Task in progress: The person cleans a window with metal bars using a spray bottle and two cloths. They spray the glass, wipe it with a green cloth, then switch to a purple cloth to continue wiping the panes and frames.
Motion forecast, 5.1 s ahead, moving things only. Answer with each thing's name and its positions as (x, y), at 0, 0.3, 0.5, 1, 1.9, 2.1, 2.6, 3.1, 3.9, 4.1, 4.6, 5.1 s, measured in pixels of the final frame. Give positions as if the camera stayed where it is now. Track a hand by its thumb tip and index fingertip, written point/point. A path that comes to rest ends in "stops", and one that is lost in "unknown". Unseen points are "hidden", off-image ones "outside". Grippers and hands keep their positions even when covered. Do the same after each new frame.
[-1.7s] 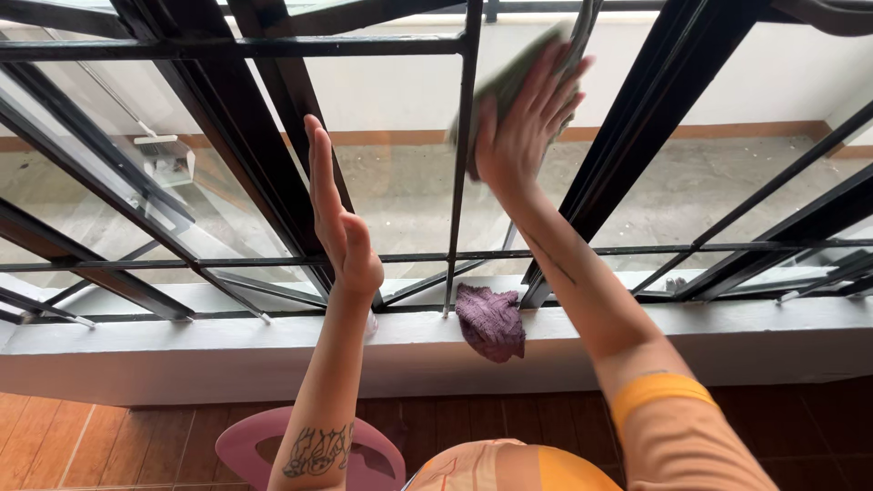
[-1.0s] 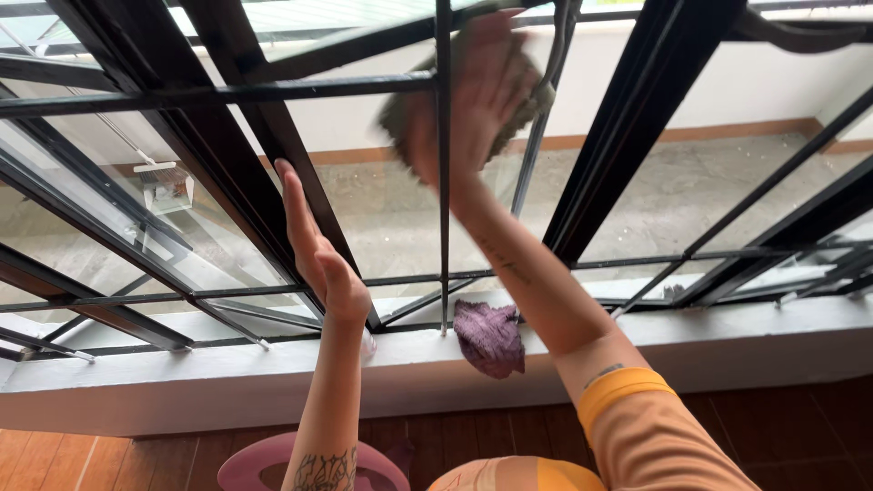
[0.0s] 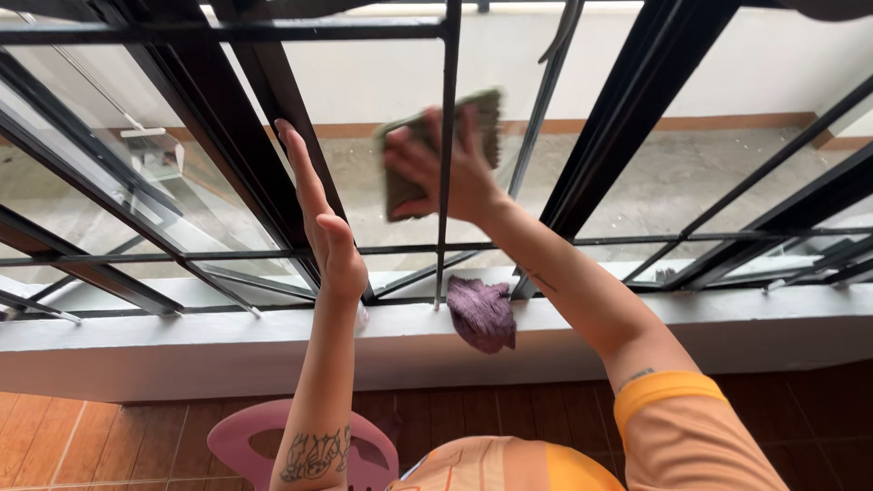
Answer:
green cloth: (439, 153) (515, 107) (531, 126) (489, 244) (409, 227) (456, 222) (418, 248) (493, 220) (520, 140) (462, 173) (516, 155) (429, 171)
left hand: (322, 222)/(291, 139) (331, 239)/(305, 161) (317, 253)/(296, 173) (345, 249)/(301, 181) (356, 222)/(299, 159) (354, 218)/(301, 160) (366, 230)/(311, 165) (359, 233)/(307, 169) (364, 239)/(320, 177) (372, 246)/(324, 182) (368, 246)/(322, 185) (375, 243)/(325, 184)
right hand: (398, 216)/(386, 148) (506, 86)/(565, 66) (534, 124)/(562, 94) (487, 244)/(500, 221) (383, 252)/(379, 229) (426, 241)/(435, 216) (392, 261)/(368, 261) (453, 239)/(477, 211) (482, 146)/(539, 118) (396, 216)/(416, 160) (498, 166)/(548, 137) (364, 222)/(376, 164)

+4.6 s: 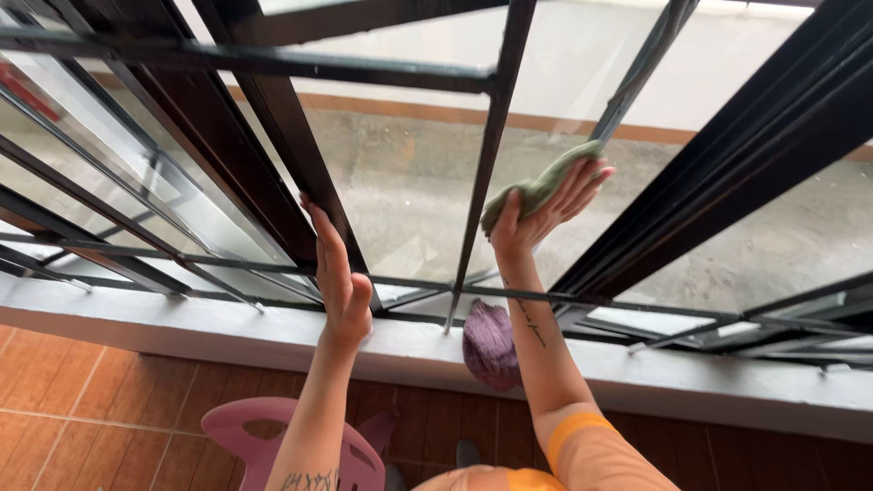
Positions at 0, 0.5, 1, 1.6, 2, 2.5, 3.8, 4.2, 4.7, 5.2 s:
green cloth: (540, 183) (440, 193) (552, 189) (435, 191) (488, 232) (479, 271) outside outside outside (291, 470)
left hand: (358, 282)/(320, 208) (366, 280)/(323, 206) (365, 301)/(310, 222) (361, 284)/(311, 206) (357, 305)/(300, 226) (339, 354)/(307, 265) (437, 434)/(432, 413) (420, 460)/(413, 448) (297, 463)/(297, 459) (307, 426)/(297, 415)
right hand: (519, 192)/(579, 166) (368, 241)/(381, 187) (508, 184)/(570, 151) (359, 241)/(359, 193) (423, 258)/(452, 208) (516, 239)/(497, 240) outside/(497, 451) (515, 465)/(491, 449) (375, 417)/(372, 401) (350, 421)/(347, 406)

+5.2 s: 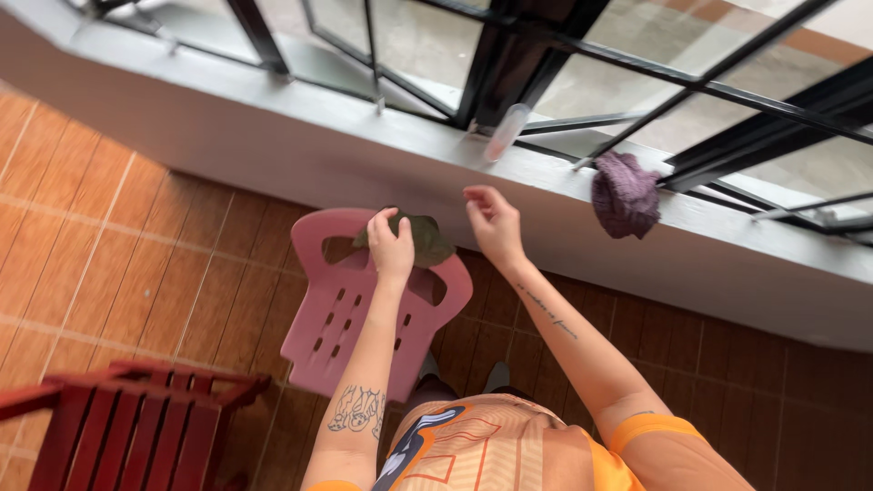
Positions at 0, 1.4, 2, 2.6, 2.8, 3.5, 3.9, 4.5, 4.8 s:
green cloth: (412, 237) (293, 183) stops
small clear spray bottle: (503, 139) (817, 269) outside outside outside hidden outside outside (872, 55)
clear bottle cap: (517, 117) hidden hidden outside outside hidden hidden outside outside
left hand: (404, 221)/(392, 211) (772, 83)/(748, 116) outside outside outside unknown
right hand: (470, 202)/(467, 190) (803, 234)/(824, 195) outside unknown

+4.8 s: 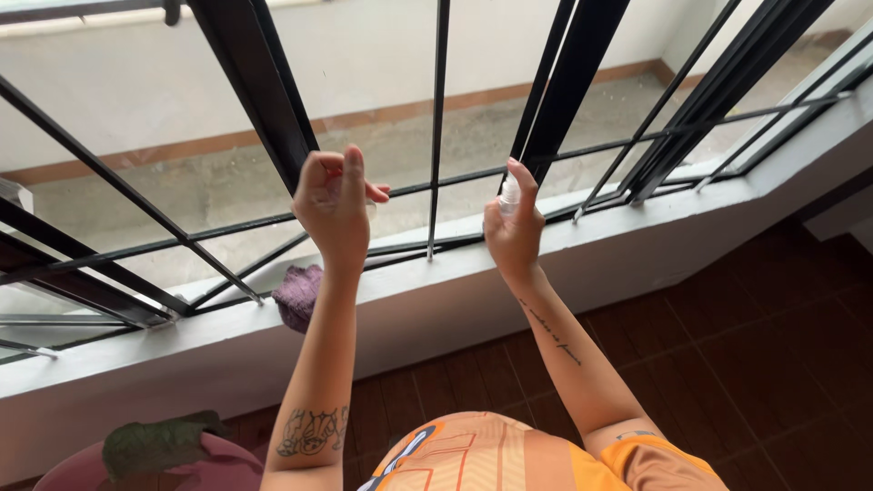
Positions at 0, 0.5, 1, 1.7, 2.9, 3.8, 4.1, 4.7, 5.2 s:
green cloth: (161, 445) (161, 445) (161, 445) (161, 445) (161, 445) (161, 445) (243, 416) (349, 377) (435, 352)
small clear spray bottle: (510, 202) (469, 254) (503, 247) (472, 314) (274, 310) (104, 329) stops
clear bottle cap: (366, 209) (389, 256) (445, 262) (451, 304) (253, 297) (80, 314) stops
pink plastic chair: (164, 472) (164, 472) (164, 472) (164, 472) (164, 472) (164, 472) outside (327, 482) (427, 457)
left hand: (354, 152)/(359, 171) (378, 215)/(384, 230) (429, 221)/(434, 236) (413, 269)/(419, 271) (273, 300)/(253, 286) (260, 335)/(231, 327) (299, 409)/(269, 394) (406, 403)/(385, 378) (428, 384)/(412, 368)
right hand: (497, 200)/(509, 168) (462, 246)/(467, 220) (491, 249)/(501, 219) (467, 322)/(477, 261) (283, 334)/(274, 278) (283, 412)/(292, 386) (313, 440)/(305, 429) (412, 426)/(403, 416) (485, 384)/(473, 371)

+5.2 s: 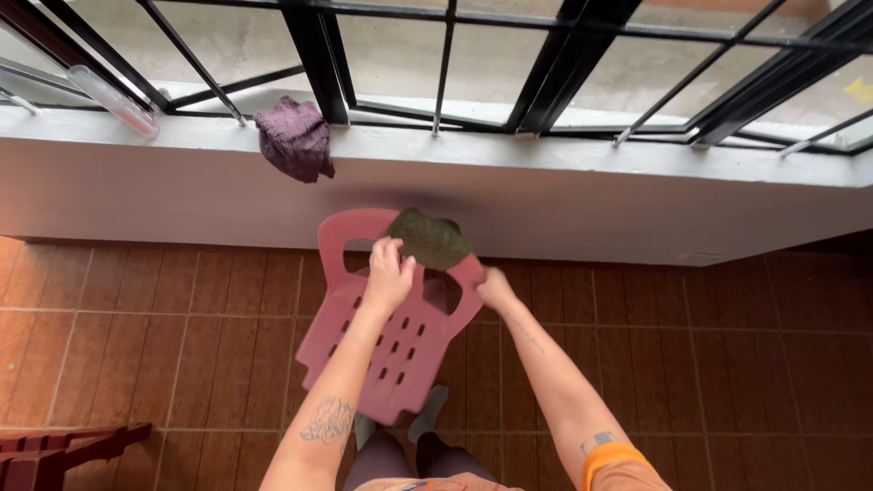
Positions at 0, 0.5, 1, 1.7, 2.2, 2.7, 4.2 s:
green cloth: (430, 239) (423, 213) (433, 210) (387, 187) stops
purple cloth: (295, 139) (295, 139) (215, 66) (129, 10) outside hidden hidden
pink plastic chair: (389, 321) (391, 296) (394, 295) (343, 252) stops
left hand: (412, 261)/(400, 241) (346, 179)/(338, 165) (311, 166)/(298, 122) (305, 79)/(326, 74) outside outside unknown
right hand: (468, 280)/(460, 266) (472, 253)/(476, 238) (483, 230)/(490, 219) (343, 126)/(354, 95) outside outside unknown

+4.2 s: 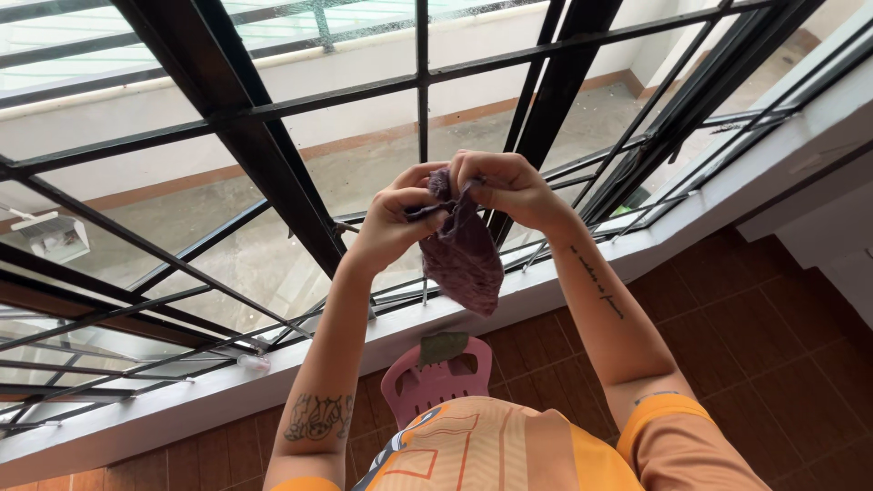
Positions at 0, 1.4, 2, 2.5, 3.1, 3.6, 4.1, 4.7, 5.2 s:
purple cloth: (460, 243) (425, 234) (445, 227) (434, 239) (443, 217) (465, 188) outside outside outside
left hand: (449, 219)/(452, 208) (407, 208)/(401, 200) (442, 195)/(405, 152) (462, 173)/(456, 164) (410, 172)/(408, 179) (451, 157)/(463, 144) (210, 1)/outside outside/(267, 25) outside/(225, 31)
right hand: (465, 199)/(469, 203) (469, 194)/(471, 187) (452, 163)/(442, 137) (452, 255)/(442, 240) (482, 182)/(466, 179) (485, 172)/(465, 157) outside outside outside

